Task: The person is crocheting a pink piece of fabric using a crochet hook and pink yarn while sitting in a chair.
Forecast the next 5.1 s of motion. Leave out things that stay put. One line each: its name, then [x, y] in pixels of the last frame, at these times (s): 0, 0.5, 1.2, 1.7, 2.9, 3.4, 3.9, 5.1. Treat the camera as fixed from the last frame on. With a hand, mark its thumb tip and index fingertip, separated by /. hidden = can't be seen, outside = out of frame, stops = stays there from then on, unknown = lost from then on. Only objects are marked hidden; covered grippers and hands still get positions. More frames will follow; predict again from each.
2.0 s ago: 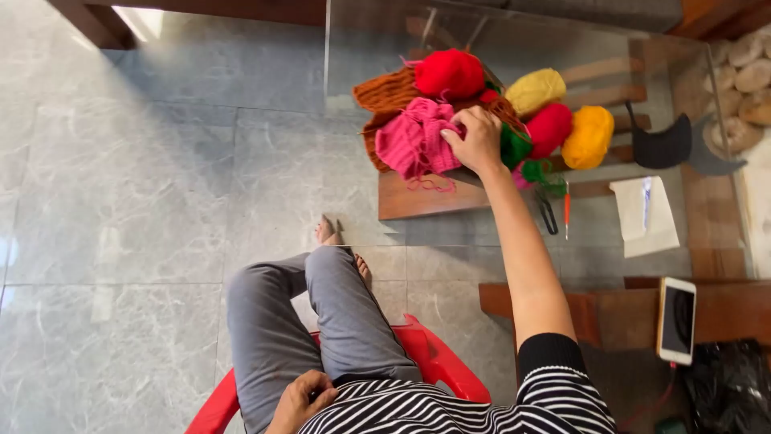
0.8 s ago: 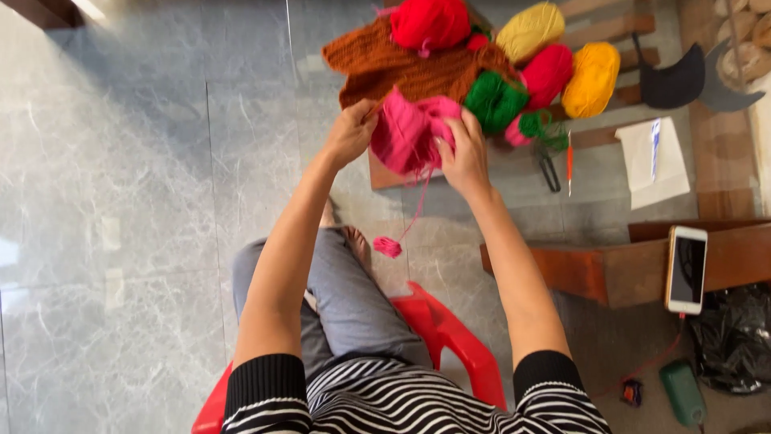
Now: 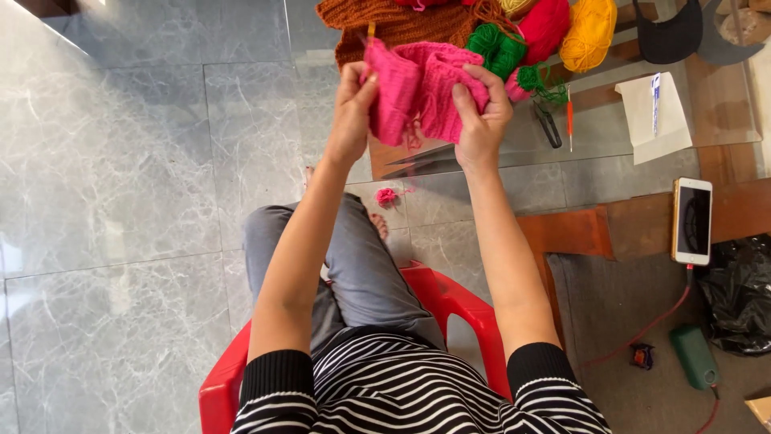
pink crocheted fabric: [420, 90] [319, 112] [81, 128] [108, 296] [282, 340] [310, 314] [312, 315] [364, 329]
golden crochet hook: [371, 30] [139, 53] [60, 168] [3, 252] [325, 346] [373, 317] [369, 285] [380, 270]
left hand: [376, 76]/[373, 79] [163, 80]/[157, 90] outside [66, 272]/[57, 269] [320, 343]/[343, 325] [368, 300]/[379, 291] [406, 340]/[398, 330] [369, 294]/[366, 278]
right hand: [456, 85]/[466, 70] [434, 112]/[446, 98] [355, 92]/[352, 87] [253, 396]/[232, 391] [327, 367]/[312, 330] [389, 324]/[358, 303] [374, 289]/[353, 273] [385, 273]/[378, 268]

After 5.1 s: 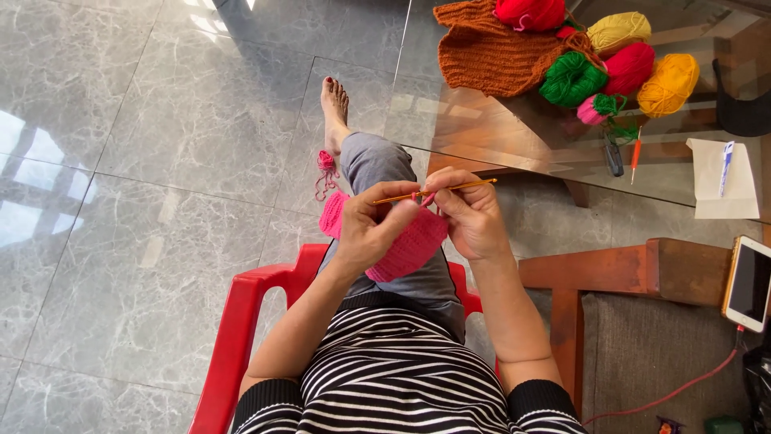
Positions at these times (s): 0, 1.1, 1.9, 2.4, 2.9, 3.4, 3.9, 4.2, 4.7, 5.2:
pink crocheted fabric: [404, 241] [407, 242] [417, 258] [415, 297] [393, 278] [395, 276] [400, 254] [386, 254] [396, 249] [384, 270]
golden crochet hook: [434, 192] [436, 193] [472, 212] [531, 271] [461, 195] [460, 206] [445, 238] [421, 232] [433, 232] [442, 209]
left hand: [420, 203]/[421, 188] [407, 202]/[408, 199] [403, 262]/[402, 263] [444, 296]/[458, 277] [374, 201]/[345, 212] [384, 233]/[358, 246] [404, 227]/[357, 164] [403, 226]/[356, 159] [400, 220]/[356, 172] [409, 257]/[393, 183]
right hand: [438, 194]/[432, 190] [419, 198]/[410, 181] [465, 228]/[449, 230] [521, 304]/[506, 303] [445, 204]/[437, 213] [442, 216]/[434, 223] [417, 234]/[415, 226] [409, 230]/[399, 220] [414, 225]/[404, 220] [443, 212]/[441, 212]

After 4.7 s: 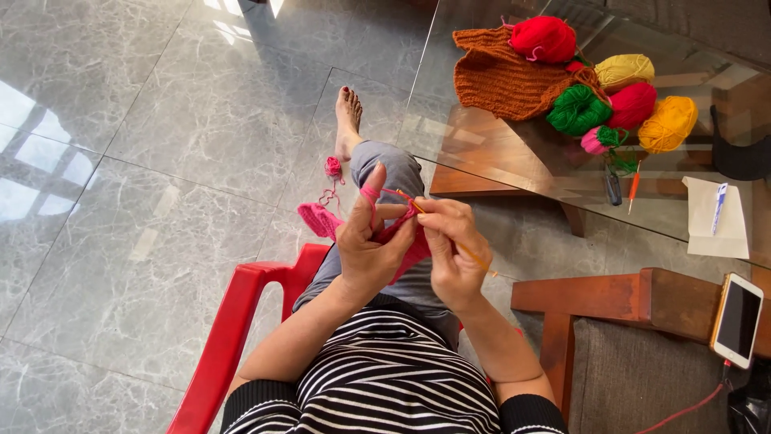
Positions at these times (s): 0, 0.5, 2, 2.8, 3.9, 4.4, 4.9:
pink crocheted fabric: [407, 247] [394, 267] [389, 273] [388, 277] [392, 286] [380, 294] [383, 301]
golden crochet hook: [446, 233] [454, 214] [459, 249] [456, 229] [439, 264] [489, 255] [477, 229]
left hand: [412, 221]/[376, 170] [419, 257]/[410, 184] [422, 242]/[413, 182] [426, 244]/[407, 168] [419, 250]/[372, 172] [417, 267]/[391, 173] [417, 270]/[414, 180]
right hand: [428, 225]/[419, 219] [454, 217]/[452, 217] [436, 243]/[434, 238] [433, 228]/[432, 224] [419, 256]/[423, 255] [470, 258]/[463, 253] [474, 237]/[464, 238]

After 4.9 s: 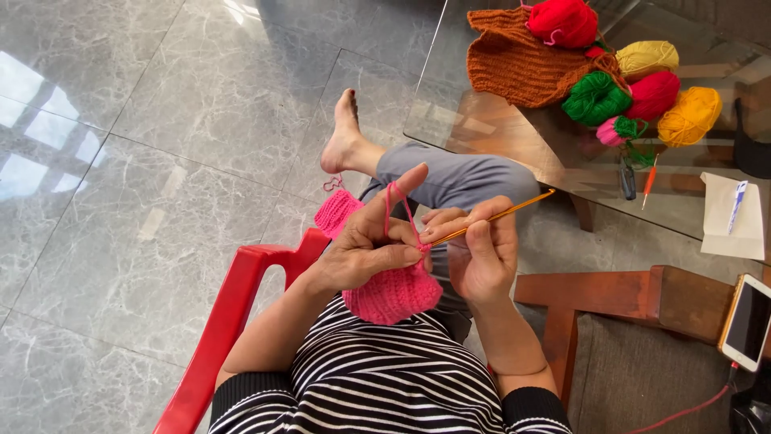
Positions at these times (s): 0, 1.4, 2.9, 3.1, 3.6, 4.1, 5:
pink crocheted fabric: [388, 289] [395, 281] [351, 305] [369, 303] [356, 308] [355, 301] [390, 285]
golden crochet hook: [488, 218] [480, 260] [501, 298] [483, 314] [501, 271] [492, 268] [489, 232]
left hand: [424, 259]/[424, 165] [421, 240]/[405, 163] [405, 267]/[443, 219] [408, 258]/[433, 200] [403, 272]/[431, 229] [399, 265]/[426, 225] [431, 247]/[429, 205]
right hand: [484, 227]/[474, 227] [457, 260]/[454, 250] [471, 299]/[466, 289] [452, 307]/[447, 297] [474, 277]/[469, 267] [464, 270]/[462, 261] [467, 238]/[470, 231]

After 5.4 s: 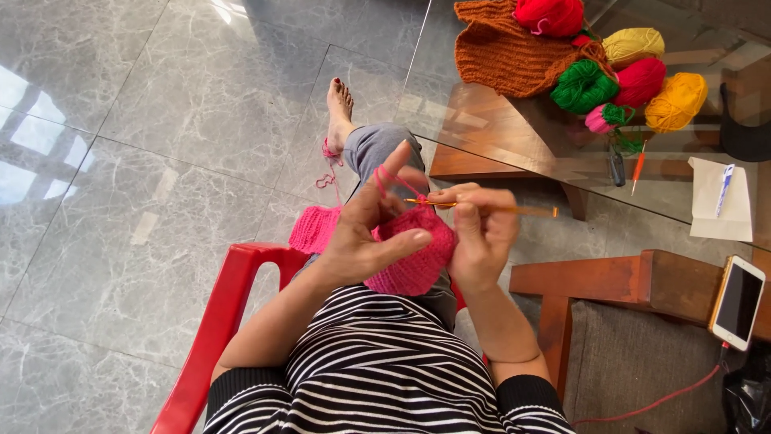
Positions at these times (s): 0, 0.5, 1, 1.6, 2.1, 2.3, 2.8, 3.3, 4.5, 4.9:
pink crocheted fabric: [407, 256] [397, 255] [407, 241] [408, 243] [396, 261] [387, 264] [353, 250] [361, 244] [370, 262] [399, 238]
golden crochet hook: [481, 206] [445, 205] [462, 192] [472, 198] [452, 217] [489, 201] [484, 216] [481, 218] [472, 204] [477, 219]
left hand: [431, 236]/[400, 146] [423, 217]/[356, 136] [404, 230]/[356, 151] [422, 244]/[366, 146] [436, 238]/[405, 143] [428, 253]/[409, 145] [402, 252]/[419, 174] [392, 249]/[414, 177] [420, 241]/[429, 187] [429, 231]/[404, 148]
right hand: [464, 205]/[464, 200] [424, 206]/[424, 203] [447, 193]/[445, 192] [460, 199]/[461, 196] [454, 231]/[459, 225] [484, 205]/[477, 204] [465, 224]/[464, 218] [453, 222]/[454, 218] [468, 211]/[460, 212] [462, 218]/[463, 215]

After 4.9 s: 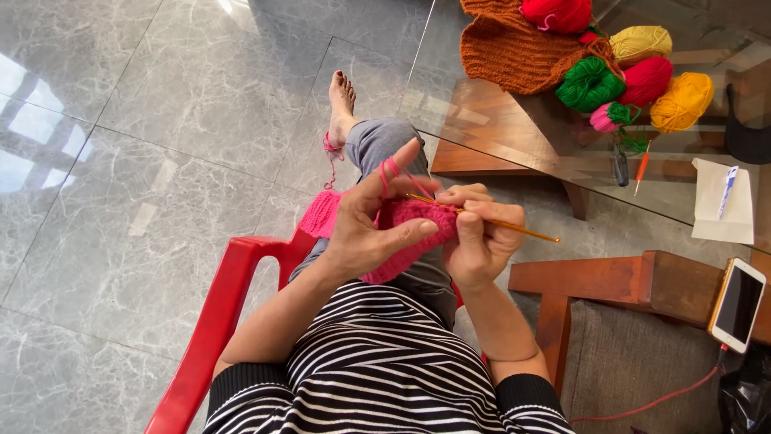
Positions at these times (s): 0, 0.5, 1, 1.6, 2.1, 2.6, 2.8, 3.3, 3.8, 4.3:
pink crocheted fabric: [404, 235] [394, 250] [385, 264] [394, 269] [401, 262] [388, 269] [379, 270] [354, 289] [353, 292] [403, 256]
golden crochet hook: [483, 217] [433, 229] [499, 238] [467, 217] [444, 225] [475, 235] [499, 240] [497, 239] [493, 232] [459, 213]
left hand: [434, 229]/[410, 144] [423, 210]/[400, 140] [426, 229]/[430, 173] [429, 236]/[423, 187] [426, 215]/[374, 135] [421, 235]/[383, 129] [418, 238]/[391, 130] [397, 274]/[442, 192] [401, 280]/[453, 210] [427, 211]/[391, 136]
right hand: [468, 216]/[468, 213] [416, 224]/[425, 224] [473, 234]/[472, 229] [454, 218]/[453, 217] [423, 213]/[428, 212] [457, 239]/[457, 225] [472, 241]/[471, 232] [475, 253]/[474, 243] [475, 247]/[472, 239] [442, 209]/[442, 211]

